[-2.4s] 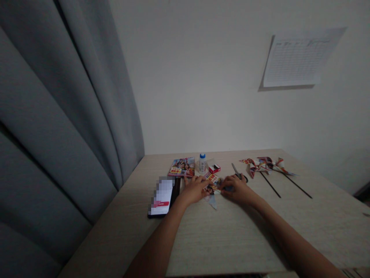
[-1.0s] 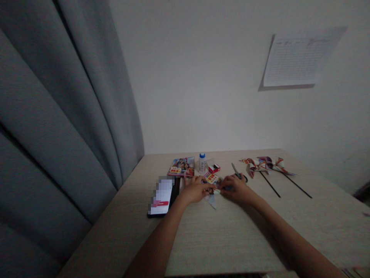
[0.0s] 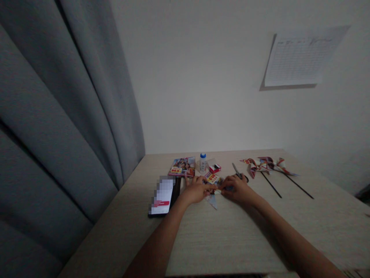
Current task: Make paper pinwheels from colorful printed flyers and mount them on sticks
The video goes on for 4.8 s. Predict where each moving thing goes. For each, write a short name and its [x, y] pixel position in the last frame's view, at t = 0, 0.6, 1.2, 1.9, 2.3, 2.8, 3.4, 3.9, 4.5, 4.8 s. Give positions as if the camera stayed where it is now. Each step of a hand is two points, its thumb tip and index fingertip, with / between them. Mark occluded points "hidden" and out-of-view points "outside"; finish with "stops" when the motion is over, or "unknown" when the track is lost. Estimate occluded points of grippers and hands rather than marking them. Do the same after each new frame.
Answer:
left hand: [210, 193]/[216, 189] [209, 194]/[214, 188] [210, 194]/[213, 190] [209, 193]/[217, 189] [209, 193]/[216, 187] [207, 196]/[210, 179] [205, 193]/[210, 180] [204, 192]/[206, 185] [202, 189]/[205, 181] [201, 187]/[203, 181]
right hand: [222, 192]/[220, 190] [222, 192]/[220, 190] [222, 192]/[220, 190] [222, 192]/[220, 190] [222, 192]/[220, 190] [221, 188]/[224, 193] [224, 191]/[219, 190] [225, 192]/[222, 189] [224, 189]/[223, 188] [222, 177]/[216, 171]

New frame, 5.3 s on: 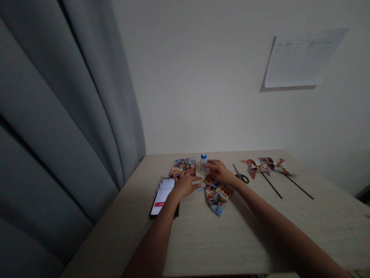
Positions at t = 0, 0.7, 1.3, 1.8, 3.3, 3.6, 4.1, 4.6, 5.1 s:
clear glue bottle with blue cap: [203, 163] [207, 160] [224, 170] [226, 169] [226, 169] [224, 173] [215, 177] [212, 175] [208, 171]
left hand: [201, 185]/[202, 179] [203, 187]/[203, 180] [209, 190]/[208, 185] [210, 192]/[209, 186] [209, 194]/[208, 187] [208, 194]/[208, 186] [210, 179]/[208, 180] [210, 184]/[207, 182] [205, 180]/[203, 176]
right hand: [212, 173]/[203, 166] [215, 170]/[205, 162] [229, 175]/[220, 165] [223, 175]/[223, 176] [224, 173]/[223, 173] [223, 178]/[220, 167] [220, 180]/[214, 171] [217, 182]/[211, 172] [221, 183]/[212, 172]

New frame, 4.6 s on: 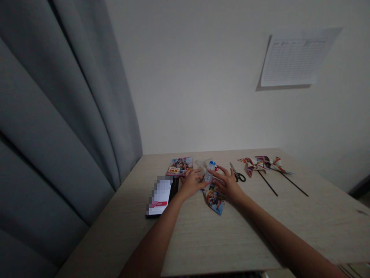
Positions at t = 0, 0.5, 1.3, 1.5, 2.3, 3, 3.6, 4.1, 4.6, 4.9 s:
clear glue bottle with blue cap: [209, 174] [205, 170] [199, 164] stops
left hand: [207, 183]/[205, 181] [202, 179]/[201, 175] [196, 174]/[195, 172] [197, 173]/[196, 171] [197, 173]/[193, 169] [209, 187]/[208, 184] [207, 189]/[208, 183] stops
right hand: [214, 181]/[208, 171] [218, 182]/[209, 171] [221, 179]/[212, 169] [221, 179]/[212, 170] [221, 188]/[218, 185] [221, 200]/[220, 194] [219, 206]/[215, 200] [219, 202]/[213, 198] [219, 198]/[218, 200] [215, 192]/[218, 194]

